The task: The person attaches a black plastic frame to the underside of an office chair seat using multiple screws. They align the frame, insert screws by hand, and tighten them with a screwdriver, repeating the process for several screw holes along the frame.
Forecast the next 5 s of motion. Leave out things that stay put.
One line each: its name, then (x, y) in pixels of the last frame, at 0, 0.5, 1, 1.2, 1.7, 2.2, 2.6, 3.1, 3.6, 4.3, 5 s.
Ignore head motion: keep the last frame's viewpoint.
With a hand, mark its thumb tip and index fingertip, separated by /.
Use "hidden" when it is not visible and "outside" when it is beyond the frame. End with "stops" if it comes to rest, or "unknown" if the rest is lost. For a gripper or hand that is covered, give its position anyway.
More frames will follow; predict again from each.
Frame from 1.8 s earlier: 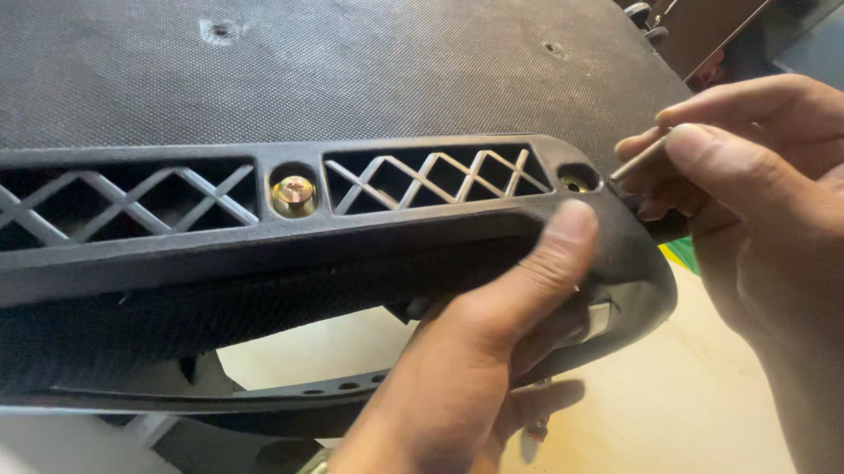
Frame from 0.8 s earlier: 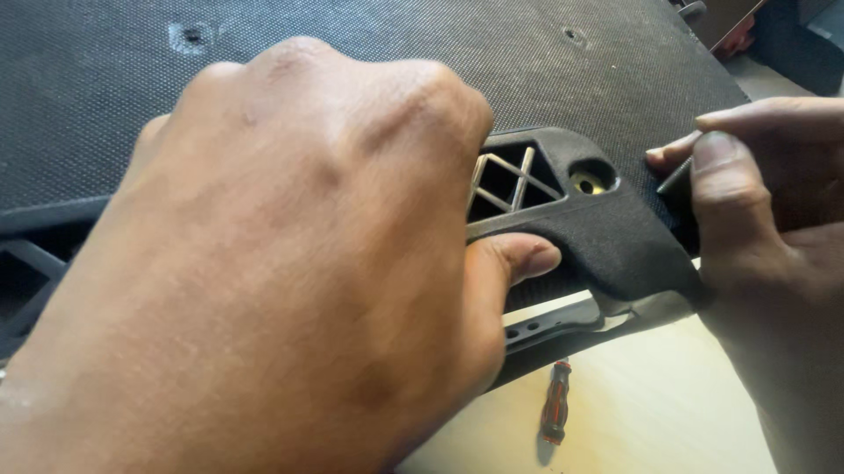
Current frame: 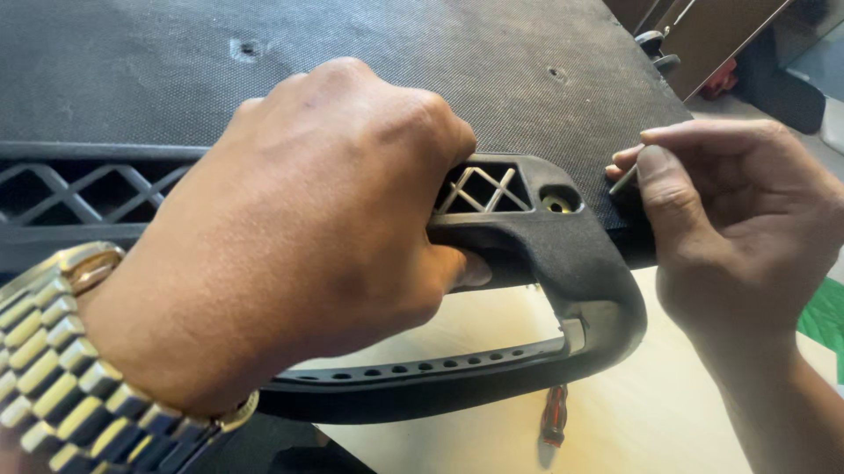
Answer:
black plastic armrest frame: (316, 250) (296, 228) (292, 228) (297, 227) (338, 230) (332, 237) (320, 241) (320, 244) (318, 238) (321, 244) (323, 227)
brass screw: (625, 179) (569, 194) (520, 253) (529, 261) (565, 283) (571, 290) (567, 273) (561, 287) (571, 284) (581, 287) (552, 246)
left hand: (464, 232)/(418, 203) (444, 260)/(398, 201) (388, 268)/(370, 230) (411, 278)/(393, 223) (443, 303)/(432, 238) (467, 322)/(434, 246) (451, 328)/(423, 250) (444, 327)/(417, 240) (447, 333)/(408, 244) (446, 309)/(398, 267) (455, 285)/(388, 230)
right hand: (651, 148)/(659, 137) (600, 174)/(610, 165) (548, 268)/(545, 243) (560, 270)/(549, 244) (584, 289)/(573, 264) (597, 307)/(581, 273) (574, 312)/(569, 275) (574, 299)/(568, 273) (583, 305)/(591, 288) (597, 306)/(598, 293) (574, 275)/(570, 253)

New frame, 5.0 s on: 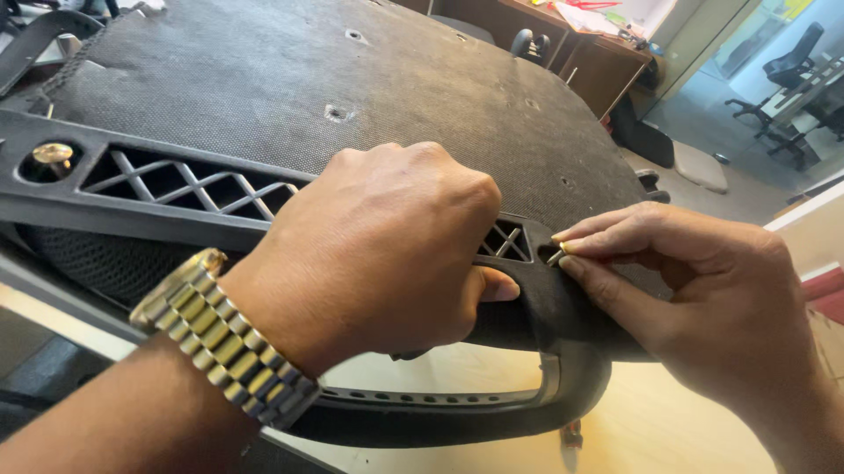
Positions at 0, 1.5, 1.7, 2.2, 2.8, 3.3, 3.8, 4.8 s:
black plastic armrest frame: (369, 270) (373, 265) (372, 259) (372, 262) (366, 262) (372, 259) (379, 264) (392, 266)
brass screw: (558, 253) (550, 268) (558, 271) (554, 267) (551, 265) hidden hidden (564, 268)
left hand: (495, 297)/(428, 262) (474, 362)/(465, 264) (471, 342)/(446, 274) (481, 342)/(458, 268) (473, 335)/(456, 263) (477, 327)/(458, 262) (497, 330)/(454, 274) (497, 322)/(473, 261)
right hand: (580, 272)/(574, 255) (565, 281)/(567, 263) (577, 288)/(558, 262) (569, 283)/(566, 264) (568, 285)/(562, 262) (565, 280)/(572, 270) (572, 277)/(574, 267) (584, 273)/(572, 264)

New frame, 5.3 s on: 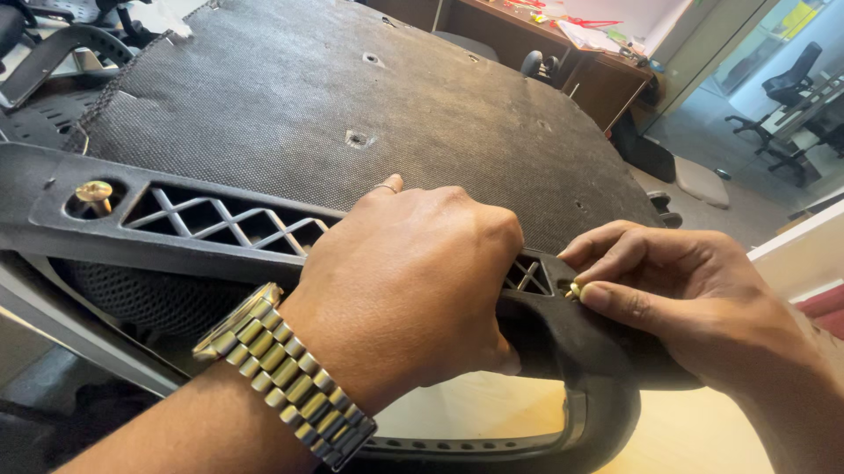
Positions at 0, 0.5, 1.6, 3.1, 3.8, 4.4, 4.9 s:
black plastic armrest frame: (402, 292) (403, 294) (432, 309) (499, 290) (476, 373) (440, 390) (440, 383)
brass screw: (574, 291) (573, 291) (576, 256) hidden hidden hidden (571, 326)
brass screw: (94, 195) (94, 195) (94, 195) (94, 195) (94, 195) (304, 371) (321, 333)
left hand: (500, 352)/(475, 294) (508, 357)/(475, 292) (524, 303)/(517, 285) (212, 220)/(228, 259) (249, 322)/(265, 229) (235, 328)/(258, 239) (229, 327)/(259, 243)
right hand: (595, 295)/(582, 294) (587, 301)/(576, 296) (587, 249)/(576, 255) (606, 204)/(600, 203) (434, 329)/(412, 295) (342, 362)/(324, 326) (354, 341)/(376, 323)

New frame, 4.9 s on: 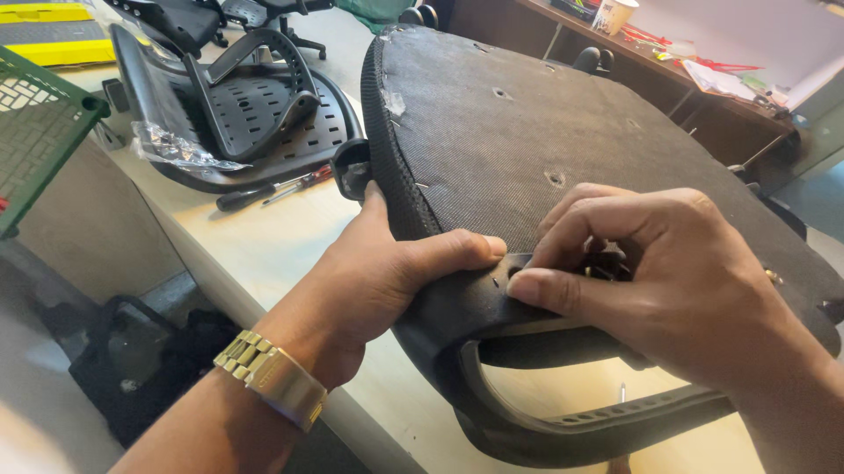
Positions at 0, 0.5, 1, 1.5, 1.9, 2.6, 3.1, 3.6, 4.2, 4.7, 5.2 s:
black plastic armrest frame: (633, 316) (634, 318) (637, 319) (636, 318) (641, 318) (615, 305) (621, 319) (634, 324) (623, 318) (585, 293) (565, 294)
brass screw: (773, 276) (773, 276) (773, 276) (773, 276) (773, 276) hidden hidden hidden hidden (667, 281) (721, 308)
brass screw: (518, 274) (522, 273) hidden hidden hidden hidden hidden (396, 233) stops
brass screw: hidden hidden hidden hidden hidden (621, 273) (625, 290) (640, 291) (625, 283) (587, 264) hidden
left hand: (490, 242)/(475, 203) (492, 244)/(470, 205) (497, 243)/(464, 200) (489, 244)/(473, 206) (487, 246)/(477, 204) (599, 321)/(575, 191) (583, 310)/(591, 252) (588, 321)/(593, 260) (571, 310)/(599, 243) (503, 307)/(560, 212) (606, 302)/(620, 226)
right hand: (534, 289)/(546, 282) (529, 292)/(530, 281) (531, 290)/(543, 282) (532, 290)/(541, 281) (512, 292)/(531, 286) (646, 275)/(633, 259) (640, 307)/(629, 286) (642, 304)/(630, 284) (614, 295)/(624, 290) (670, 300)/(660, 272) (755, 302)/(732, 286)

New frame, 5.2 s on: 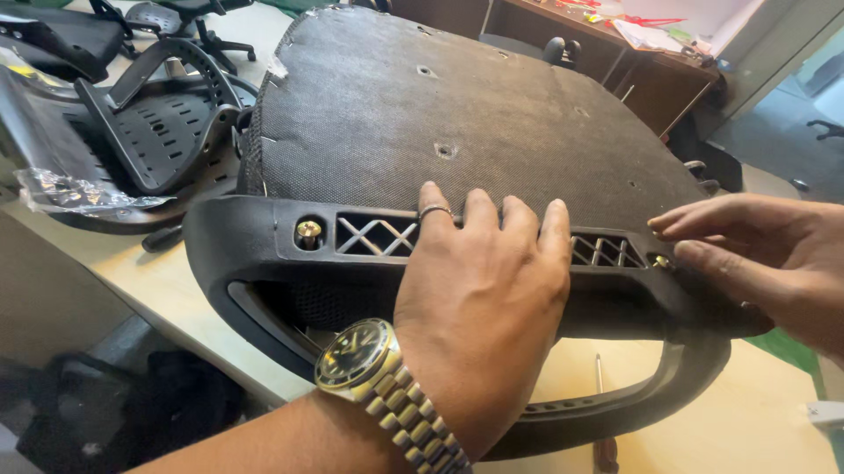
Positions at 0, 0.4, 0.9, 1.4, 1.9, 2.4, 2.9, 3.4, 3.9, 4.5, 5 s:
black plastic armrest frame: (494, 283) (501, 288) (490, 291) (487, 296) (488, 300) (489, 298) stops
brass screw: (661, 262) (662, 263) (643, 262) (636, 260) (636, 266) (624, 246) (629, 249) (622, 250) (623, 252) (627, 251) (617, 246)
left hand: (538, 284)/(543, 203) (550, 283)/(547, 216) (540, 280)/(539, 201) (534, 287)/(535, 203) (535, 291)/(534, 211) (534, 283)/(534, 198) (541, 328)/(535, 203) (541, 316)/(534, 202) (545, 293)/(535, 205) (543, 303)/(535, 201) (548, 294)/(535, 195)
right hand: (689, 252)/(669, 238) (684, 267)/(677, 267) (649, 262)/(654, 264) (655, 263)/(663, 269) (653, 259)/(672, 280) (634, 242)/(639, 244) (652, 251)/(664, 263) (637, 251)/(646, 260) (651, 258)/(660, 271) (656, 259)/(673, 273) (654, 251)/(667, 267)

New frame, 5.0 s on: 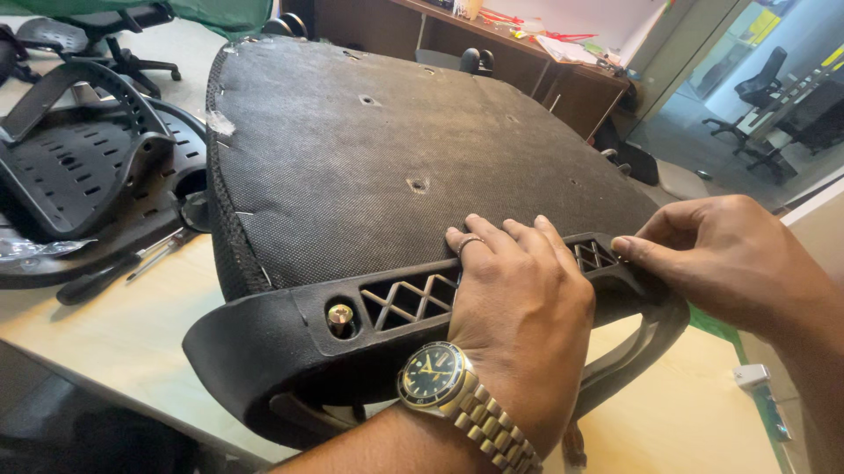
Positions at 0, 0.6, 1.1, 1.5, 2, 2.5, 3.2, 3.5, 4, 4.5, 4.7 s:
black plastic armrest frame: (508, 309) (505, 307) (497, 295) (511, 289) (582, 275) (588, 274) (650, 235) (623, 213) (623, 174) (607, 159) (606, 156)
black office chair seat: (419, 165) (419, 165) (419, 165) (419, 165) (430, 177) (391, 183) (419, 182) (401, 173) (435, 182) (460, 177) (469, 181)
brass screw: (617, 253) (617, 258) (659, 250) (659, 250) (659, 250) (659, 250) hidden hidden hidden hidden hidden
black chair base with casters: (193, 200) (193, 200) (193, 200) (193, 200) (193, 200) (193, 200) (193, 200) (193, 200) (193, 200) (193, 200) (171, 239)
left hand: (553, 301)/(534, 211) (548, 294)/(536, 213) (557, 297)/(528, 251) (316, 156)/(239, 95) (268, 147)/(245, 127) (165, 137)/(174, 144) (120, 153)/(167, 194) (117, 153)/(165, 188) (190, 222)/(238, 260) (186, 302)/(202, 253) (173, 302)/(207, 244)
right hand: (631, 250)/(640, 262) (625, 248)/(638, 258) (601, 325)/(601, 225) (606, 312)/(602, 215) (628, 270)/(630, 201) (642, 221)/(596, 227) (644, 211)/(640, 222) (613, 235)/(631, 197) (610, 232)/(620, 203) (589, 222)/(602, 200) (610, 211)/(628, 202)

